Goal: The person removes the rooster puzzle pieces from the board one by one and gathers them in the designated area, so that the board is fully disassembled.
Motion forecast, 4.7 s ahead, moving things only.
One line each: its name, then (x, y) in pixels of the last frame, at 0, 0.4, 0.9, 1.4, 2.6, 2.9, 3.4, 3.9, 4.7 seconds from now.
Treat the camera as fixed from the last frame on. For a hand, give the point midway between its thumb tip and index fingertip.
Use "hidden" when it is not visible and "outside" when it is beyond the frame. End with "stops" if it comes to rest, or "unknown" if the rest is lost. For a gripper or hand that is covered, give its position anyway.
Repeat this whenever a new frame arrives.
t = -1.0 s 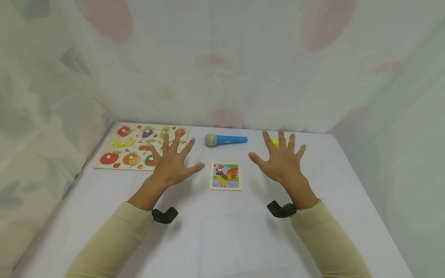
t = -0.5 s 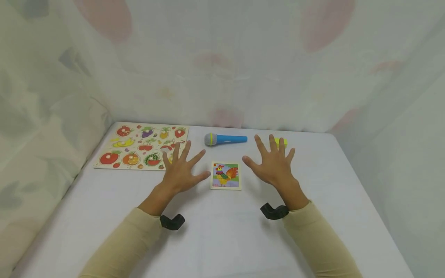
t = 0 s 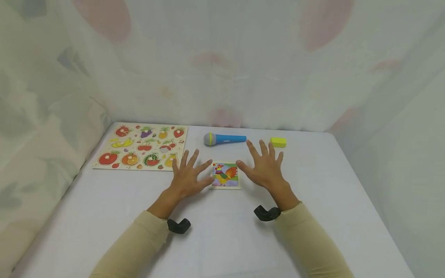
left hand: (207, 170) (211, 174) (216, 179) stops
right hand: (238, 151) (235, 153) (230, 157) (224, 160) (214, 166) (213, 167) (212, 169) (215, 167) (217, 165)

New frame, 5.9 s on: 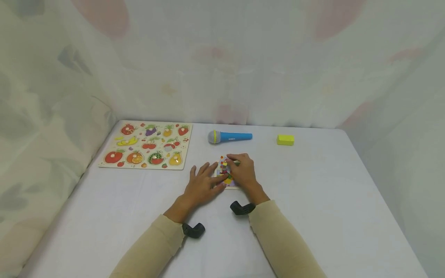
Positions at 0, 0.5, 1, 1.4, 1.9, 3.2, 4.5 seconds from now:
puzzle piece with rooster head and sun: (225, 162) (240, 156) (263, 156) (277, 157) (278, 160) (268, 161) (268, 161)
right hand: (222, 158) (239, 154) (262, 153) (277, 154) (276, 157) (272, 150) (226, 158)

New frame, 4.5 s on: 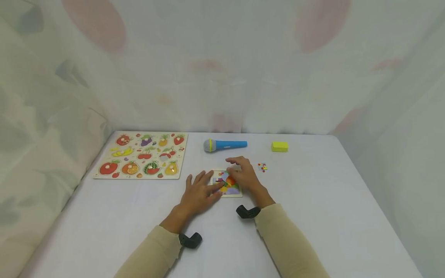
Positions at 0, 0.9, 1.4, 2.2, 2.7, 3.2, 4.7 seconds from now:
light blue puzzle piece with red tips: (225, 175) (225, 174) (225, 174) (224, 174) (225, 174) (225, 173) (243, 163)
right hand: (222, 165) (216, 174) (216, 176) (217, 173) (217, 173) (218, 173) (243, 160)

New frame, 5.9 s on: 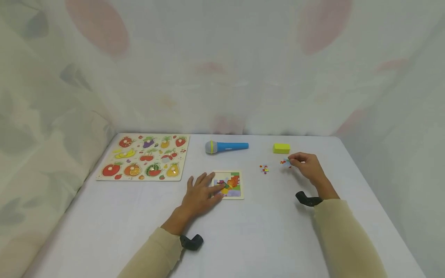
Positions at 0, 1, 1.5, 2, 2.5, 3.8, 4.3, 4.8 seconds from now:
right hand: (286, 160) (286, 161) (281, 155) (264, 155) (249, 158) (228, 178) stops

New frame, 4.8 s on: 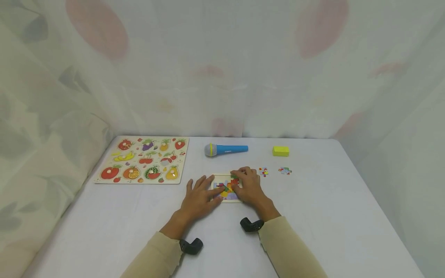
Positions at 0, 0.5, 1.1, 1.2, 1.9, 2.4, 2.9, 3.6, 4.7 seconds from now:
green and red-orange puzzle piece: (235, 180) (235, 180) (235, 180) (235, 180) (236, 176) (239, 169) (249, 167) (274, 167) (308, 168)
right hand: (226, 181) (226, 182) (228, 180) (228, 180) (230, 175) (235, 169) (245, 167) (272, 167) (306, 168)

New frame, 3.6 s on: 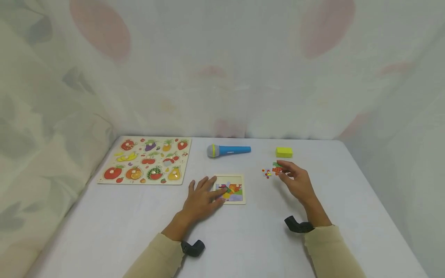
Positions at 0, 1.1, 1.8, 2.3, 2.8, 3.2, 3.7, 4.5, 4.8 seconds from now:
green and red-orange puzzle piece: (277, 168) (313, 170) (311, 174) stops
right hand: (275, 168) (310, 169) (307, 174) (311, 171) (315, 166) (306, 163) (288, 163) (247, 166) (240, 166)

